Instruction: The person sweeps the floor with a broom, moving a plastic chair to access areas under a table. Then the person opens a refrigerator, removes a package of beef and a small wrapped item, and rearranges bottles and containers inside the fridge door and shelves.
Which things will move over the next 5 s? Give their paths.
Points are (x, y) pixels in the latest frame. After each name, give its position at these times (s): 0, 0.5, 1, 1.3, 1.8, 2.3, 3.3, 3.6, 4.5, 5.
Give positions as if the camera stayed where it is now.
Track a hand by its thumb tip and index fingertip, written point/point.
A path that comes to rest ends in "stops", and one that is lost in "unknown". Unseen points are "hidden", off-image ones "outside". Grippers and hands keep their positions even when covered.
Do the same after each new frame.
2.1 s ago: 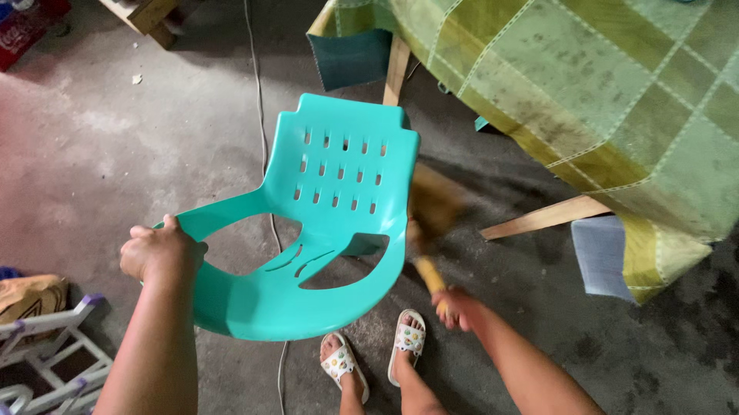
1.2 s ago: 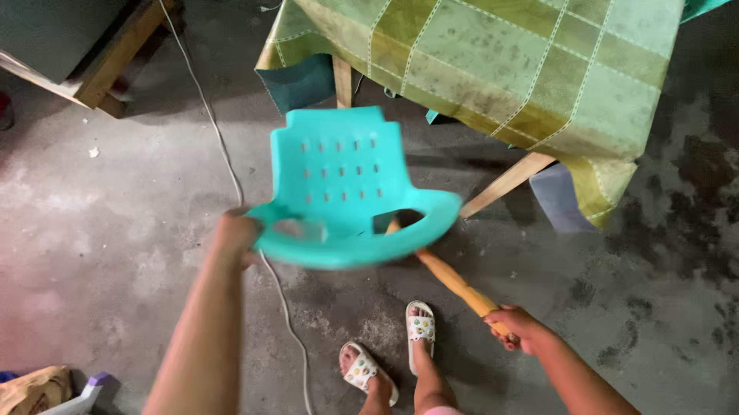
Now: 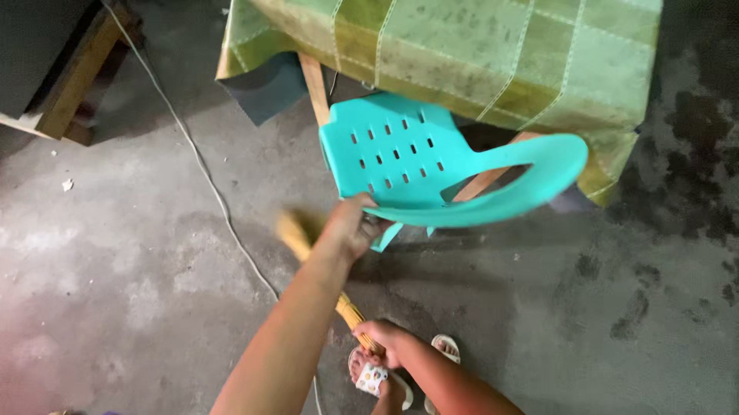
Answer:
yellow straw broom: (329, 285) (350, 270) (366, 244) (451, 254) (580, 257) (693, 146) outside outside outside (604, 29)
teal plastic chair: (433, 171) (432, 189) (444, 133) (469, 111) (455, 132) (397, 229) stops
left hand: (378, 205)/(383, 198) (339, 194)/(349, 185) (447, 133)/(424, 111) (465, 122)/(444, 106) (419, 143)/(386, 128) (678, 48)/(678, 6) outside outside (718, 115)/(718, 89) (692, 124)/(661, 115)
right hand: (357, 335)/(364, 344) (374, 338)/(376, 336) (414, 339)/(416, 336) (502, 320)/(504, 321) (643, 297)/(649, 307) (718, 205)/(720, 211) outside outside outside/(737, 36) (673, 41)/(678, 48)

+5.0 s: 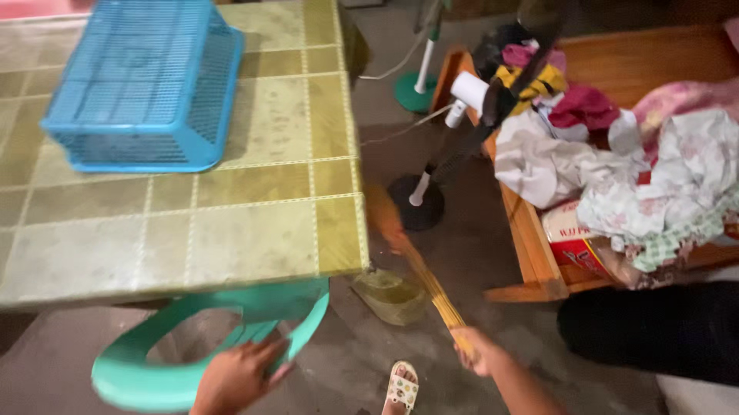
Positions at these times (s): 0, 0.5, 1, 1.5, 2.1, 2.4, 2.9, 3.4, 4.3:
yellow straw broom: (416, 263) (355, 308) (206, 375) outside (30, 308) outside (0, 281) (26, 263) (61, 107)
left hand: (285, 366)/(283, 337) (286, 379)/(274, 344) outside outside outside outside outside outside outside
right hand: (448, 324)/(452, 335) (373, 335)/(380, 348) (245, 384)/(258, 387) outside (118, 343)/(128, 338) (86, 393)/(99, 392) (41, 330)/(54, 328) (43, 264)/(49, 266) (49, 123)/(51, 126)

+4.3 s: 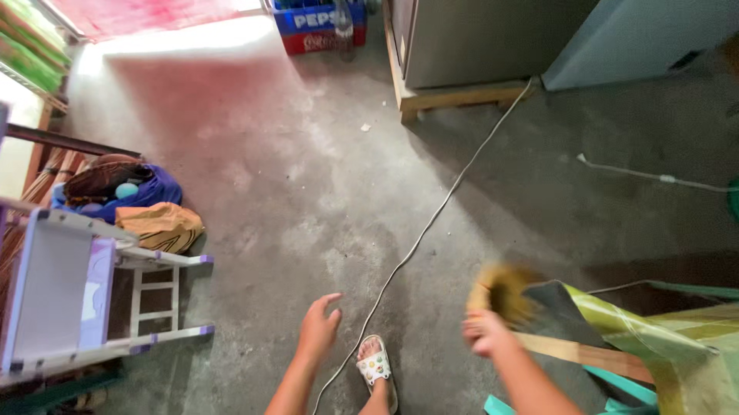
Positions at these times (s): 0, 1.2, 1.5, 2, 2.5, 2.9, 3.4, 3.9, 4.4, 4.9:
yellow straw broom: (485, 297) (521, 217) (687, 248) (602, 190) outside (698, 196) outside outside (650, 117) (660, 93)
left hand: (337, 316)/(336, 300) (466, 225)/(463, 216) (509, 204)/(507, 195) (531, 172)/(527, 163) (622, 147)/(614, 139) (642, 151)/(630, 143) (630, 123)/(619, 118) (631, 146)/(618, 143) (650, 116)/(634, 113) (614, 169)/(596, 168)
right hand: (466, 311)/(474, 319) (570, 288)/(569, 294) (657, 298)/(654, 306) (650, 252)/(641, 258) outside (723, 234)/(732, 241) outside outside (697, 138)/(689, 141) (686, 115)/(689, 118)

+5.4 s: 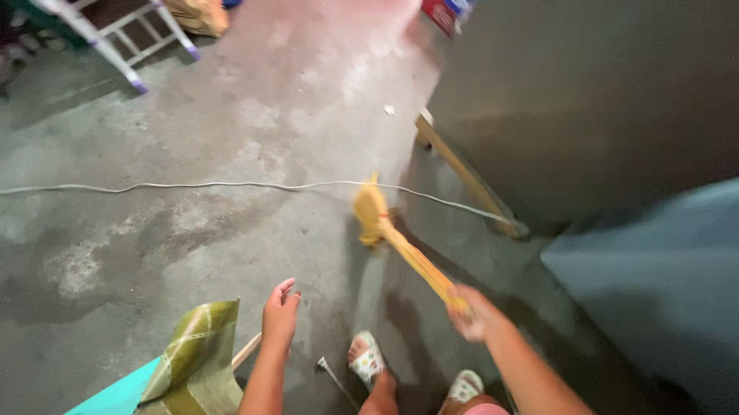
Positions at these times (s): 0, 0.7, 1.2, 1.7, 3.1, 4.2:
yellow straw broom: (398, 242) (299, 186) (338, 130) (303, 143) (255, 113) (186, 115)
left hand: (298, 296)/(295, 281) (240, 287)/(235, 278) (260, 225)/(256, 223) (254, 218)/(249, 217) (225, 196)/(222, 197) (201, 113)/(196, 113)
right hand: (448, 293)/(447, 302) (360, 233)/(360, 240) (348, 130)/(344, 135) (365, 146)/(365, 156) (315, 141)/(316, 142) (265, 111)/(264, 112)

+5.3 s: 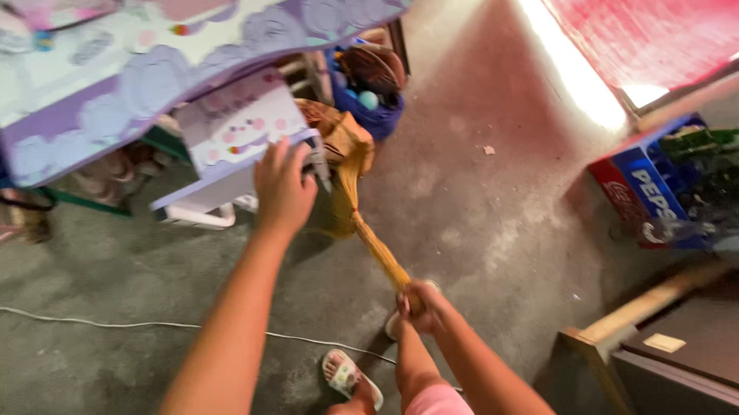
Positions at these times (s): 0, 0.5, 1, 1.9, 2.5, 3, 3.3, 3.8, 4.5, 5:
yellow straw broom: (364, 231) (485, 181) (445, 231) (489, 216) (618, 244) (635, 158) (643, 203) (668, 100) (542, 125) (639, 105)
left hand: (311, 179)/(303, 147) (299, 162)/(282, 138) (301, 162)/(284, 140) (295, 142)/(275, 120) (466, 113)/(471, 105) (459, 130)/(461, 125) (487, 128)/(489, 122) (547, 94)/(544, 89) (526, 98)/(521, 94) (507, 114)/(501, 112)
right hand: (406, 285)/(405, 289) (458, 248)/(460, 252) (484, 273)/(484, 277) (518, 263)/(516, 269) (579, 251)/(573, 256) (603, 214)/(593, 213) (603, 210)/(602, 215) (673, 120)/(666, 126) (569, 176)/(569, 180) (605, 161)/(603, 166)

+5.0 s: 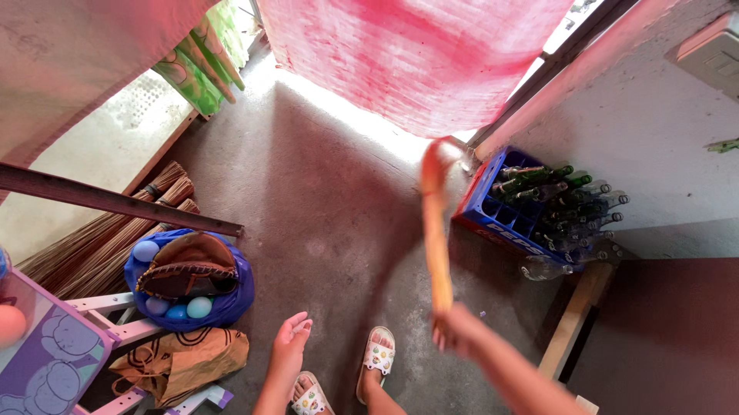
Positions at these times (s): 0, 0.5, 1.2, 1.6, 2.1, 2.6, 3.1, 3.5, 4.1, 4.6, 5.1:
yellow straw broom: (435, 236) (428, 244) (230, 229) (297, 134) (459, 212) (393, 235) (356, 219) (334, 235) (199, 195) (117, 215) (117, 215)
left hand: (305, 328)/(305, 316) (300, 311)/(302, 297) (205, 262)/(221, 248) (141, 239)/(163, 226) (261, 158)/(276, 156) (271, 176)/(287, 176) (284, 190)/(300, 186) (186, 242)/(207, 229) outside/(33, 269) outside/(11, 241) (130, 212)/(172, 194)
right hand: (432, 317)/(433, 322) (463, 292)/(460, 293) (295, 290)/(291, 295) (319, 169)/(316, 173) (429, 243)/(428, 251) (412, 260)/(409, 268) (359, 291)/(360, 294) (330, 292)/(328, 293) (143, 189)/(142, 207) (113, 148)/(123, 152) (518, 306)/(526, 289)

